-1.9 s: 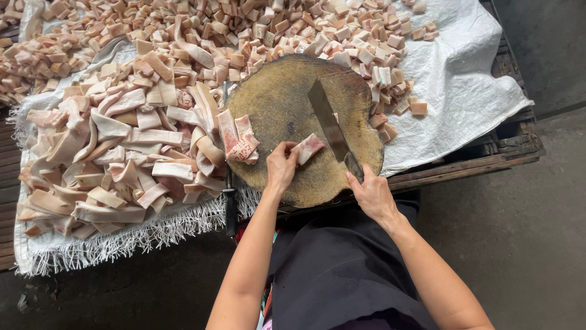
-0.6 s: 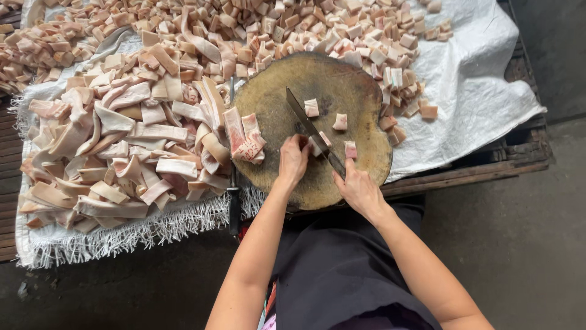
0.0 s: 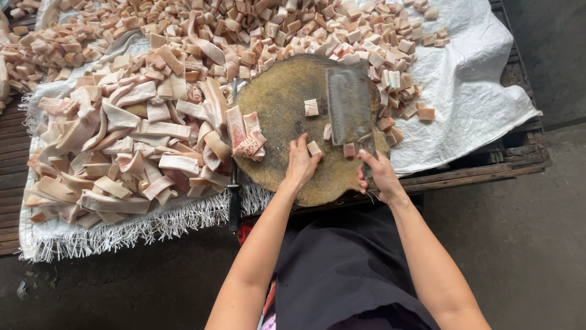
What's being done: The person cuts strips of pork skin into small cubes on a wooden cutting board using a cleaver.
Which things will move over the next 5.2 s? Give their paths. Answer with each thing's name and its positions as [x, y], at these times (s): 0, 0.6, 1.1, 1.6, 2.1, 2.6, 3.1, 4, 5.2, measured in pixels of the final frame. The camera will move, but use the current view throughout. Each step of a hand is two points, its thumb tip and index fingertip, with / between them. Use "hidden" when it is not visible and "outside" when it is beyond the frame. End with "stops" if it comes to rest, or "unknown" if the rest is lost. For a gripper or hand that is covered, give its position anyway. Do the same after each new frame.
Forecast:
cleaver: [351, 112] [324, 136] [345, 129] [351, 130] [351, 127] [335, 91] [335, 98] [317, 114] [346, 90]
long pink pork skin strip: [236, 128] [232, 130] [224, 136] [283, 115] [301, 154] [299, 156] [299, 153] [302, 154] [306, 146]
left hand: [318, 155]/[303, 134] [250, 152]/[233, 136] [209, 141]/[212, 133] [270, 106]/[278, 96] [272, 168]/[270, 161] [265, 168]/[261, 163] [271, 165]/[267, 160] [278, 160]/[275, 156] [292, 147]/[289, 143]
right hand: [362, 152]/[361, 158] [348, 183]/[354, 186] [359, 174]/[370, 175] [361, 175]/[371, 174] [362, 176]/[372, 179] [353, 164]/[361, 161] [354, 160]/[360, 163] [336, 170]/[350, 153] [359, 152]/[366, 156]

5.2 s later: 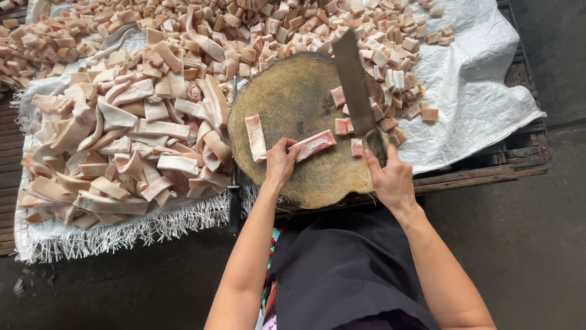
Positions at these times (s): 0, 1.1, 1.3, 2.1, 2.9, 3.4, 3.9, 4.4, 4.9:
cleaver: [355, 89] [318, 126] [329, 113] [321, 104] [350, 125] [347, 126] [340, 85] [323, 109] [312, 125]
pale pork skin strip with pink end: [255, 138] [255, 138] [255, 138] [255, 138] [283, 124] [316, 148] [307, 152] [302, 151] [294, 151]
left hand: [297, 145]/[293, 141] [303, 142]/[300, 139] [305, 143]/[302, 140] [296, 143]/[295, 137] [277, 143]/[280, 130] [293, 154]/[284, 152] [286, 159]/[282, 155] stops
right hand: [367, 153]/[373, 157] [337, 171]/[350, 168] [348, 166]/[357, 167] [340, 162]/[349, 148] [362, 175]/[372, 179] [358, 176]/[369, 175] [356, 165]/[363, 163] [343, 164]/[350, 163] [334, 172]/[343, 174]

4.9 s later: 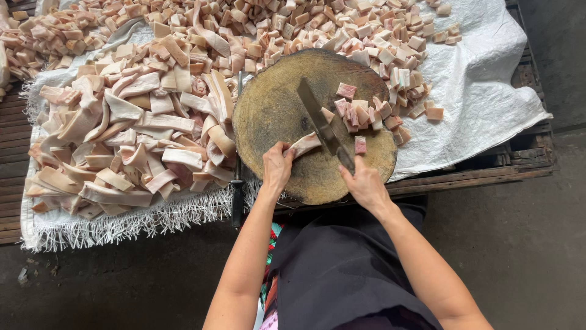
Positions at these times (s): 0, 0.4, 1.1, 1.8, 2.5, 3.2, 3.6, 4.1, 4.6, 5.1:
cleaver: [320, 121] [346, 71] [320, 84] [384, 97] [423, 74] [435, 84] [412, 97] [338, 122] [339, 120] [344, 117]
pale pork skin strip with pink end: [303, 146] [320, 140] [313, 144] [311, 141] hidden hidden hidden hidden hidden hidden
bunch of pork skin cubes: hidden [369, 111] [369, 111] [369, 111] [403, 51] [397, 54] hidden hidden hidden hidden
wide pale pork skin strip: hidden hidden hidden hidden [223, 98] [223, 98] [223, 98] [223, 98] [221, 95] [210, 99]
left hand: [293, 151]/[289, 147] [306, 145]/[302, 140] [304, 145]/[301, 141] [329, 153]/[305, 122] [378, 88]/[372, 50] [383, 118]/[379, 125] [355, 89]/[368, 71] [208, 132]/[187, 128] [235, 112]/[205, 97] [213, 121]/[203, 117]
right hand: [341, 168]/[350, 171] [358, 155]/[364, 156] [343, 165]/[349, 160] [389, 160]/[396, 167] [406, 120]/[405, 129] [425, 141]/[424, 149] [407, 158]/[409, 163] [355, 171]/[364, 171] stops

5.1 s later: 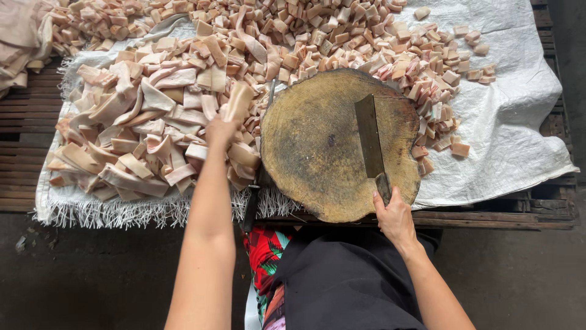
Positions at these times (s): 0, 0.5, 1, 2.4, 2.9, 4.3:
cleaver: [371, 140] [373, 144] [396, 147] [438, 107] [420, 120] [412, 103]
narrow white pork skin strip: hidden [257, 115] [301, 132] [383, 156] [375, 159] [379, 157]
wide pale pork skin strip: [238, 103] [292, 124] [304, 154] stops
left hand: [238, 125]/[229, 120] [289, 157]/[273, 124] [292, 146]/[286, 131] [352, 154]/[350, 151] [350, 153]/[350, 152] [359, 155]/[359, 153]
right hand: [374, 192]/[385, 192] [380, 194]/[386, 201] [396, 196]/[409, 196] [429, 187]/[436, 187] [420, 184]/[422, 189] [411, 182]/[419, 179]

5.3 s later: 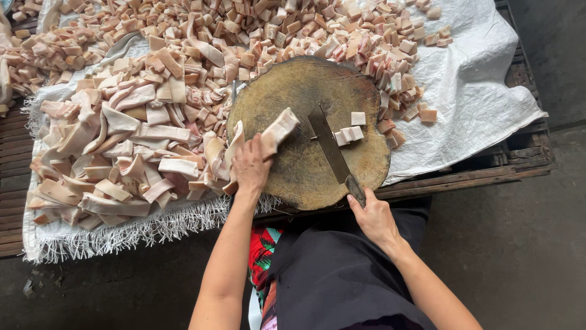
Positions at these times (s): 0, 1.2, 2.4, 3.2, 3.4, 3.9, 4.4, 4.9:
cleaver: [331, 147] [353, 124] [323, 122] [329, 112] [344, 65] [330, 99] [316, 123] [310, 124]
wide pale pork skin strip: [275, 134] [307, 149] [301, 146] [300, 149] [304, 145] stops
peach pork skin strip: hidden [257, 125] [237, 140] stops
flat white pork skin strip: hidden [263, 119] [245, 145] stops
left hand: [272, 163]/[257, 135] [275, 130]/[259, 121] [279, 151]/[274, 147] [283, 151]/[278, 147] [287, 148]/[283, 145] [290, 146]/[286, 142] [289, 145]/[286, 140] [295, 141]/[292, 137]
right hand: [349, 195]/[358, 195] [364, 174]/[376, 175] [338, 167]/[352, 164] [347, 163]/[354, 168] [353, 154]/[363, 155] [348, 160]/[354, 159] [338, 170]/[346, 175] [326, 170]/[340, 168]

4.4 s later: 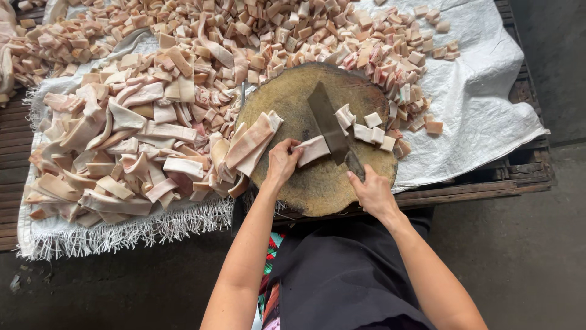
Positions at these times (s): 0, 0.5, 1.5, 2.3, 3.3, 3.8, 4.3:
cleaver: [330, 126] [324, 128] [343, 121] [321, 119] [351, 130] [349, 93] [341, 113]
peach pork skin strip: [248, 140] [248, 140] [248, 140] [248, 140] [314, 126] [317, 149] [309, 152]
left hand: [300, 147]/[297, 142] [306, 144]/[302, 139] [301, 150]/[308, 128] [315, 151]/[309, 139] [299, 149]/[312, 135] [296, 158]/[289, 149] [291, 155]/[287, 153]
right hand: [350, 174]/[357, 180] [338, 174]/[352, 173] [356, 170]/[363, 177] [340, 169]/[347, 175] [363, 180]/[375, 182] [366, 167]/[373, 168] [359, 166]/[366, 174]

